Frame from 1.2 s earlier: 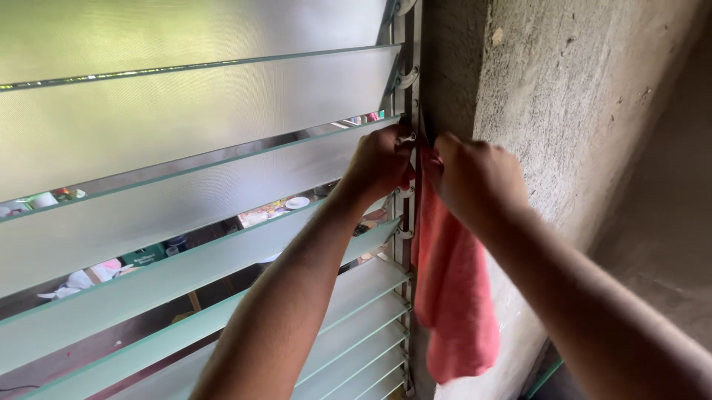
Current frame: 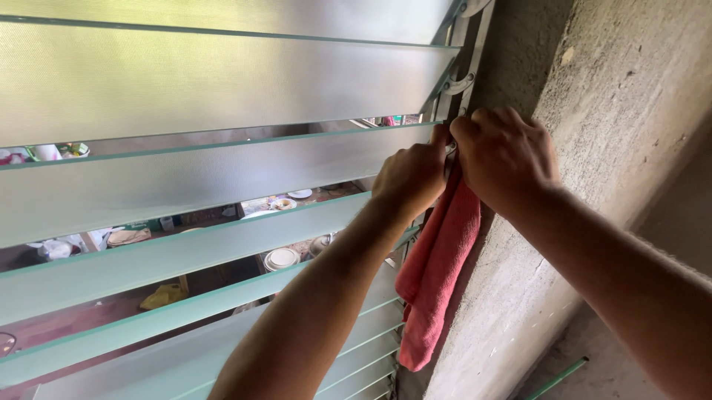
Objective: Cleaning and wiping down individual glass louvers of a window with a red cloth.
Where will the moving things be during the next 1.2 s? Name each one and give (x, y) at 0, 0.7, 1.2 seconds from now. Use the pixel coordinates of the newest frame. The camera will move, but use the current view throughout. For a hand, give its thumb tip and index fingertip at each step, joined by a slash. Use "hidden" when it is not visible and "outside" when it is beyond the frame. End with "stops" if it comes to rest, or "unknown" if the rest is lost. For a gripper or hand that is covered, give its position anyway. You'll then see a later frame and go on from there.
left hand: (441, 159)/(440, 134) (440, 158)/(433, 151) (439, 159)/(435, 150)
right hand: (465, 139)/(469, 137) (453, 155)/(468, 149) (455, 155)/(467, 156)

